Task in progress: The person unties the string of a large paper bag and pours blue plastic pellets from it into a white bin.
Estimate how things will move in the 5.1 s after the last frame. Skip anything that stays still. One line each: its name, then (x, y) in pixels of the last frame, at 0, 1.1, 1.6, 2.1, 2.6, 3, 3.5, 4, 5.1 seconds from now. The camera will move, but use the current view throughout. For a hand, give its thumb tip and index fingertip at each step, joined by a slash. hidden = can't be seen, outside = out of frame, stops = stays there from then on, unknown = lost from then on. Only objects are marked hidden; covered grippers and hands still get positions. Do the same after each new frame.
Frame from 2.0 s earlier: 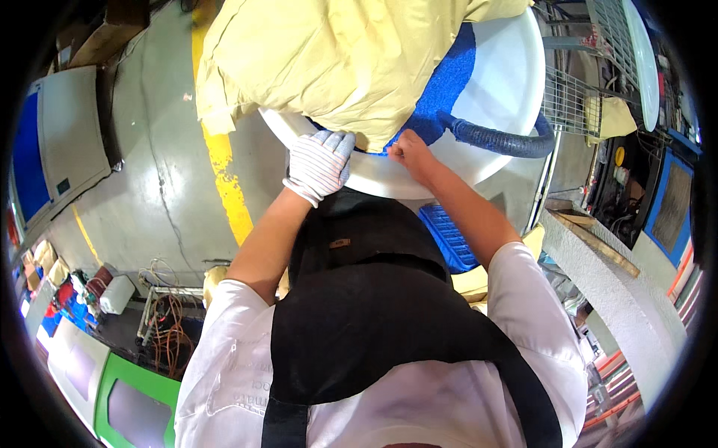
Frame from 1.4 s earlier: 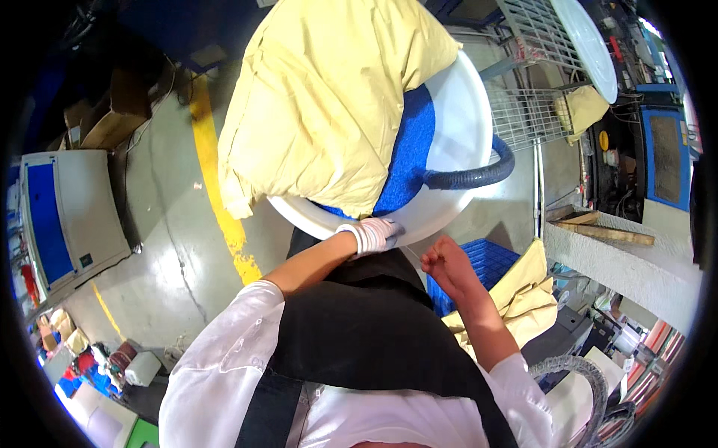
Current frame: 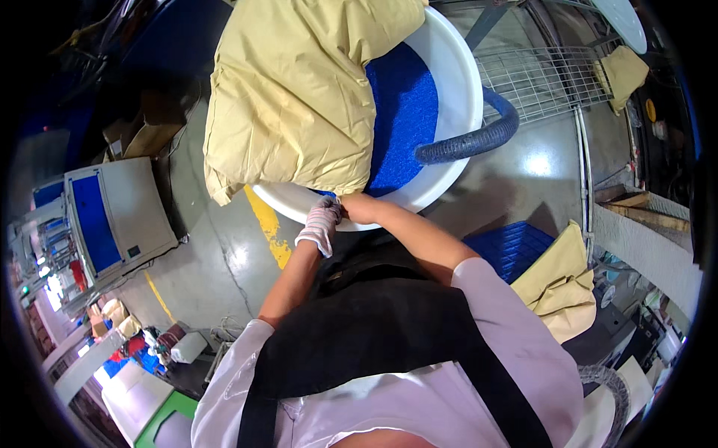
white string: hidden (158, 256) (216, 255) (286, 250) hidden hidden hidden (177, 266) hidden
left hand: (341, 205)/(342, 207) (168, 260)/(173, 250) (373, 217)/(374, 208) (303, 246)/(293, 239) (156, 274)/(162, 280) (310, 169)/(307, 164) (346, 193)/(347, 181) (204, 277)/(201, 274) (244, 157)/(253, 153)
right hand: (343, 213)/(338, 203) (315, 218)/(309, 219) (367, 210)/(363, 208) (284, 262)/(278, 269) (269, 219)/(265, 204) (329, 172)/(325, 176) (327, 191)/(319, 195) (189, 284)/(170, 289) (330, 190)/(324, 189)

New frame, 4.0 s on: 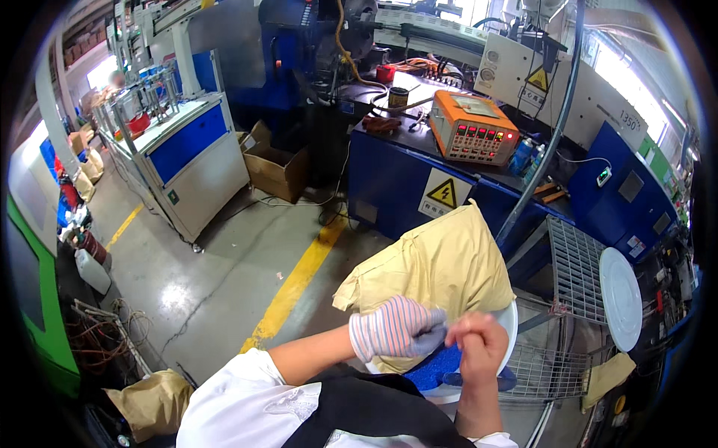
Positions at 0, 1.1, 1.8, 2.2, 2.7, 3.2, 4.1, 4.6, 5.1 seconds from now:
white string: (445, 326) hidden hidden (477, 347) (409, 280) (405, 282) (396, 287) (342, 285) (398, 306)
left hand: (436, 340)/(425, 337) (392, 300)/(391, 302) (390, 358)/(386, 356) (442, 354)/(439, 348) (404, 277)/(395, 290) (390, 364)/(385, 363) (381, 259)/(387, 282) (340, 277)/(338, 283) (357, 288)/(362, 293)
right hand: (462, 336)/(457, 331) (397, 358)/(392, 355) (397, 345)/(394, 341) (494, 355)/(490, 355) (379, 348)/(377, 344) (400, 352)/(397, 348) (369, 337)/(367, 324) (378, 344)/(372, 344) (394, 339)/(386, 338)

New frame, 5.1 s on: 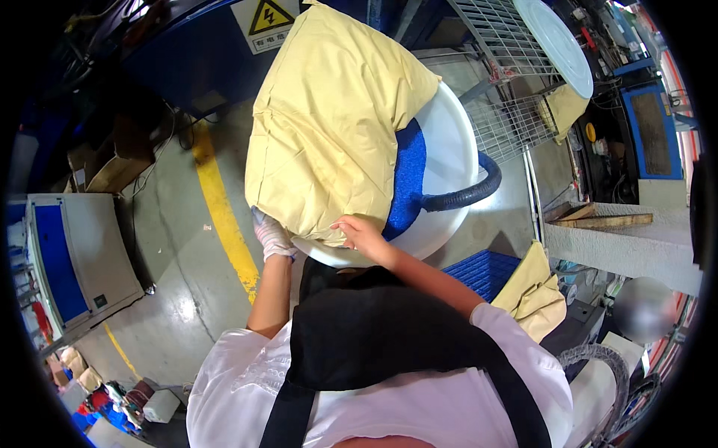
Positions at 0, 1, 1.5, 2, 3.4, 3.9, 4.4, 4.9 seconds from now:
large tan paper bag: (331, 125) (350, 142) (352, 164) (352, 164) (343, 110) (326, 108) (304, 117) (261, 140)
white string: (313, 197) (481, 140) (306, 190) (220, 226) (298, 39) (256, 67) (215, 134) (161, 156)
left hand: (259, 203)/(269, 198) (332, 241)/(321, 240) (303, 202)/(298, 183) (178, 228)/(182, 250) (296, 38)/(306, 49) (245, 64)/(270, 71) (193, 126)/(201, 138) (152, 151)/(160, 158)
right hand: (340, 225)/(333, 229) (535, 108)/(527, 96) (399, 84)/(371, 88) (374, 222)/(361, 203) (422, 114)/(403, 117) (425, 98)/(405, 99) (423, 93)/(409, 94) (247, 83)/(265, 85)

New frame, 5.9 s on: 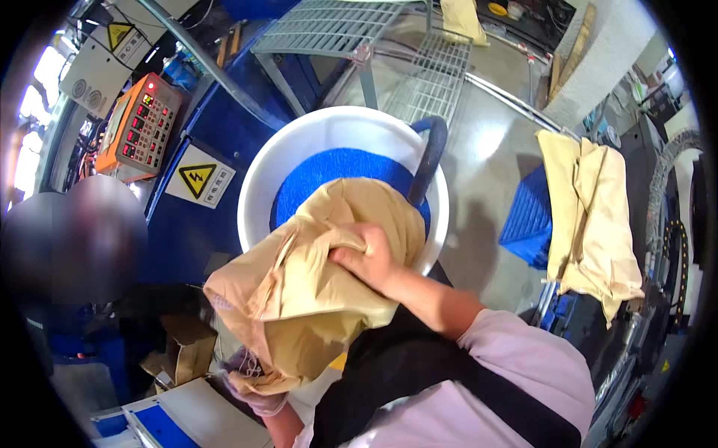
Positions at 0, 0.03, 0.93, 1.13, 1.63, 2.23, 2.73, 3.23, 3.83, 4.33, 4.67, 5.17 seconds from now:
large tan paper bag: (314, 280) (317, 279) outside outside (354, 137) (474, 84) (291, 198) (152, 230) (251, 14) (195, 53) (136, 139) (244, 55)
white string: (249, 363) (243, 368) (126, 284) (139, 307) (126, 339) (290, 432) hidden hidden hidden hidden hidden hidden
left hand: (281, 380)/(227, 378) (272, 384)/(223, 373) (133, 327)/(91, 316) (113, 366)/(132, 314) (141, 363)/(132, 319) (298, 432)/(257, 404) (324, 271)/(299, 272) (227, 347)/(219, 329) (207, 141)/(204, 132) (160, 196)/(164, 182) (207, 326)/(183, 326) (85, 238)/(63, 238)
right hand: (322, 256)/(320, 244) (321, 252)/(318, 240) (439, 13)/(403, 32) outside outside (456, 37)/(399, 37) (376, 126)/(363, 130) (203, 199)/(210, 209) (349, 39)/(333, 52) (309, 7)/(290, 25) (216, 53)/(200, 81) outside

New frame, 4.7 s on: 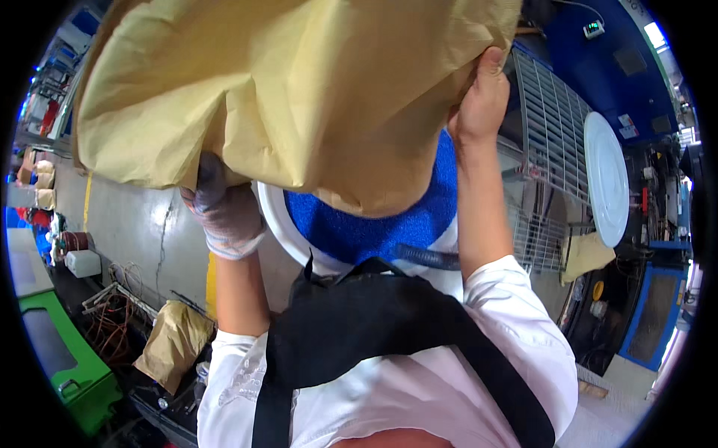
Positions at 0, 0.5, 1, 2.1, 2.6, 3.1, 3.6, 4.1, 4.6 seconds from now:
large tan paper bag: (303, 90) (443, 133) (219, 189) hidden (432, 435) (429, 420) (427, 417) (474, 412) (474, 412)
white string: hidden hidden hidden hidden hidden (503, 379) (542, 307) (583, 290) (591, 286)
left hand: (193, 151)/(188, 107) (165, 48)/outside (29, 185)/(47, 89) unknown
right hand: (503, 45)/(466, 26) (614, 156)/(593, 102) (663, 244)/(654, 135) (575, 429)/(592, 413) outside/(378, 446) (413, 419)/(415, 413) (394, 374)/(389, 371) (510, 352)/(507, 352) (556, 339)/(554, 337)

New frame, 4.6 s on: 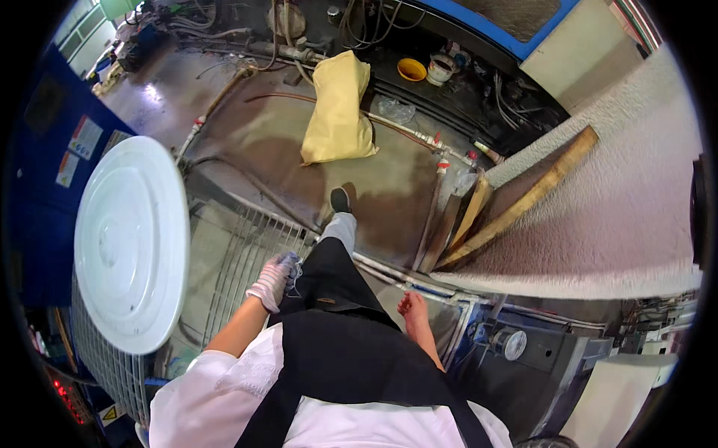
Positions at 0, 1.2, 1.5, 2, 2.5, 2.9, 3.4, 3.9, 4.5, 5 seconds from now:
partly filled tan paper sack: (338, 112) (340, 104) (337, 106) (356, 109) (361, 120) (358, 116) (345, 143) (367, 190) (389, 261) (388, 341)
left hand: (294, 255)/(298, 258) (380, 145)/(385, 147) (408, 115)/(413, 121) (358, 92)/(351, 108) (353, 137)/(349, 142) (353, 131)/(347, 139) (373, 169)/(372, 180) (411, 206)/(405, 215) (461, 265)/(460, 281) (452, 357)/(450, 361)
right hand: (413, 290)/(407, 292) (355, 73)/(358, 64) (346, 73)/(342, 71) (375, 117)/(366, 118) (388, 140)/(374, 139) (400, 107)/(397, 106) (382, 96)/(383, 95) (385, 121)/(384, 123) (378, 199)/(381, 201) (358, 330)/(364, 329)

